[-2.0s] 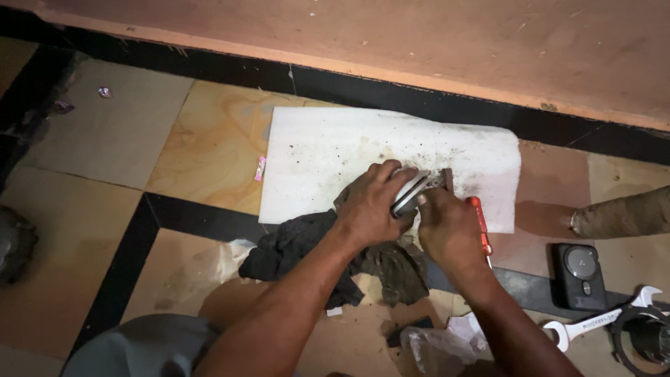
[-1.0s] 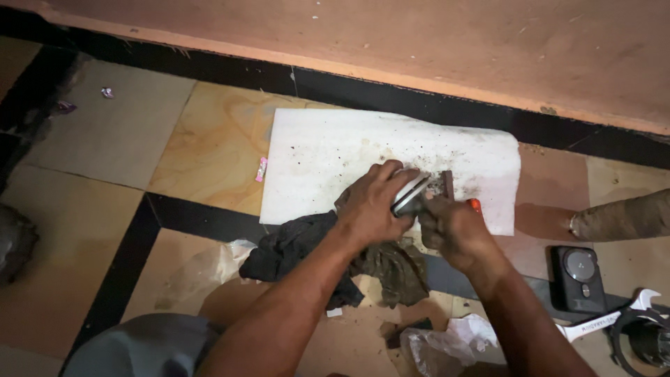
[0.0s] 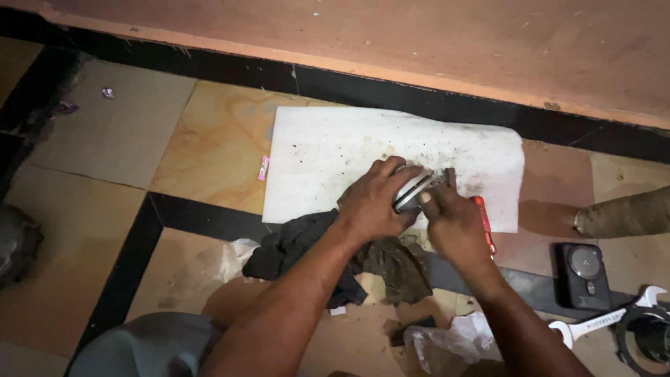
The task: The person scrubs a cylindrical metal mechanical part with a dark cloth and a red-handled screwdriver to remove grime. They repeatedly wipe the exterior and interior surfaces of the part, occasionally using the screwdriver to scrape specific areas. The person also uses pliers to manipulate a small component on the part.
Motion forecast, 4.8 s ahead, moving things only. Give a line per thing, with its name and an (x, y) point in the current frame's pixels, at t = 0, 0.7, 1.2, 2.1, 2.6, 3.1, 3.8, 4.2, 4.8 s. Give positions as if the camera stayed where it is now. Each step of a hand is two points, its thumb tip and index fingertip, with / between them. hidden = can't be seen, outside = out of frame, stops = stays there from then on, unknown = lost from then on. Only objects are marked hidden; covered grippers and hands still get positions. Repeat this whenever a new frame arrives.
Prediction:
left hand: (412, 215)/(421, 169) (414, 212)/(418, 167) (412, 199)/(392, 158) (424, 209)/(404, 177) (426, 205)/(406, 177) (425, 203)/(404, 174) (425, 204)/(407, 176) (424, 205)/(406, 176) (424, 197)/(408, 176)
right hand: (426, 193)/(427, 201) (434, 181)/(420, 197) (409, 211)/(433, 169) (435, 189)/(438, 189) (439, 180)/(434, 201) (438, 183)/(435, 195) (439, 189)/(444, 180) (438, 190)/(444, 183) (426, 192)/(432, 190)

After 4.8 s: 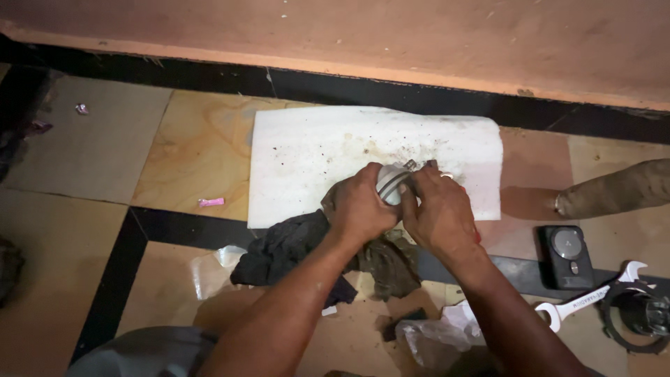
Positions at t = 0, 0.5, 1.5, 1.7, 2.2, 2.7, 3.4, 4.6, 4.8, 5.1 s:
round silver metal mechanical part: (392, 184) (390, 185) (394, 180) (398, 194) stops
left hand: (405, 194)/(388, 175) (405, 195)/(385, 177) (397, 184)/(367, 140) (395, 230)/(394, 161) (398, 223)/(388, 169) (403, 219)/(392, 176) (403, 215)/(386, 173) (408, 217)/(382, 170) stops
right hand: (406, 190)/(412, 187) (402, 189)/(409, 186) (397, 209)/(421, 172) (401, 223)/(410, 168) (421, 189)/(415, 162) (410, 199)/(402, 173) (410, 205)/(417, 200) (412, 207)/(409, 208) (414, 198)/(419, 196) (416, 196)/(418, 198)

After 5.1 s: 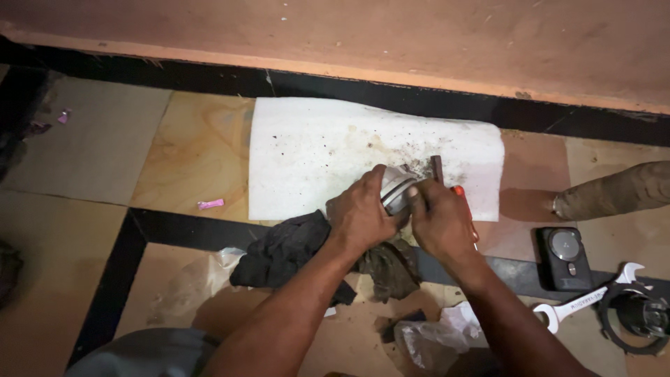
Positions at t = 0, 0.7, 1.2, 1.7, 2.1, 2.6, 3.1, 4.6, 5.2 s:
round silver metal mechanical part: (396, 192) (398, 192) (401, 198) (406, 200) (405, 197) stops
left hand: (406, 211)/(379, 166) (411, 212)/(387, 167) (424, 222)/(406, 175) (423, 216)/(402, 177) (422, 215)/(407, 178) (420, 216)/(400, 171) (427, 214)/(401, 168) (429, 212)/(408, 168) (423, 211)/(399, 168)
right hand: (415, 195)/(418, 196) (414, 199)/(415, 197) (419, 206)/(410, 203) (424, 200)/(420, 202) (419, 207)/(423, 201) (424, 208)/(428, 200) (419, 200)/(414, 201) (424, 198)/(426, 199) (431, 198)/(434, 199)

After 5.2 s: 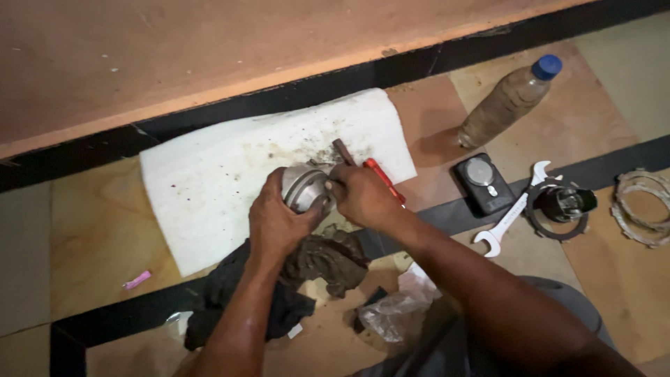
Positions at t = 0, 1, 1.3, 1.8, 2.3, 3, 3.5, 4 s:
round silver metal mechanical part: (305, 190) (303, 190) (301, 192) (302, 189) (287, 176) (298, 188) (293, 194) (291, 186)
left hand: (323, 201)/(285, 169) (322, 204)/(285, 173) (321, 204)/(284, 172) (322, 202)/(283, 172) (288, 176)/(266, 160) (312, 215)/(281, 157) (298, 224)/(278, 170) (304, 207)/(272, 168)
right hand: (327, 185)/(333, 184) (328, 179)/(333, 190) (328, 179)/(333, 192) (326, 181)/(331, 183) (312, 177)/(304, 162) (319, 206)/(305, 160) (305, 212)/(294, 170) (309, 198)/(310, 163)

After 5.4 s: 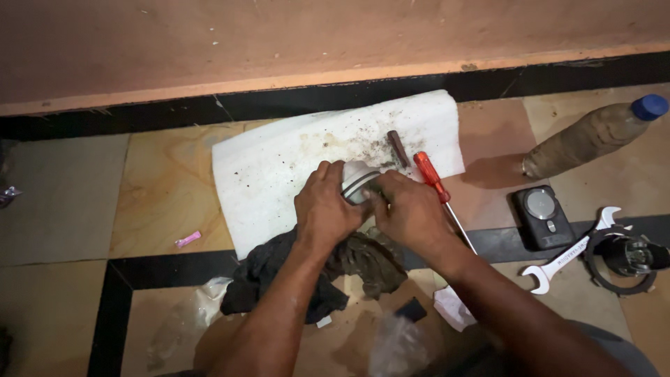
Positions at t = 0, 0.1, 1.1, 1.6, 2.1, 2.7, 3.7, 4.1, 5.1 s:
left hand: (367, 199)/(341, 163) (368, 200)/(340, 164) (375, 200)/(339, 164) (376, 201)/(341, 165) (362, 193)/(340, 170) (369, 202)/(334, 165) (368, 207)/(346, 157) (357, 211)/(358, 167) (352, 210)/(372, 193)

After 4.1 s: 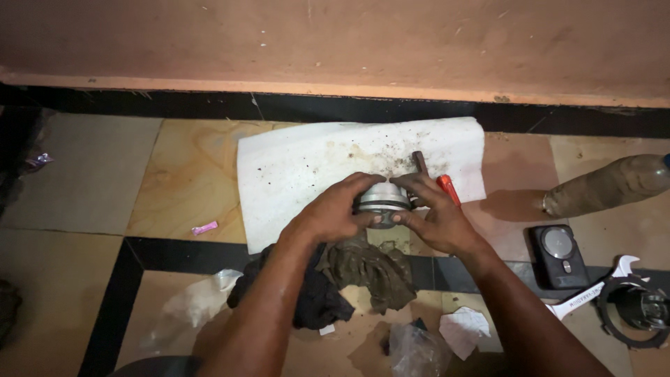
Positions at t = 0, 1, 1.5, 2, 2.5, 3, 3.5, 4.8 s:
left hand: (378, 222)/(384, 179) (374, 220)/(397, 206) (380, 228)/(398, 213) (370, 223)/(396, 210) (368, 226)/(398, 213) (379, 232)/(395, 194) (386, 233)/(375, 191) (387, 224)/(368, 189)
right hand: (393, 218)/(394, 180) (398, 213)/(399, 183) (400, 213)/(392, 184) (394, 220)/(388, 188) (394, 220)/(388, 185) (394, 220)/(388, 189) (390, 218)/(401, 170) (399, 199)/(396, 211)

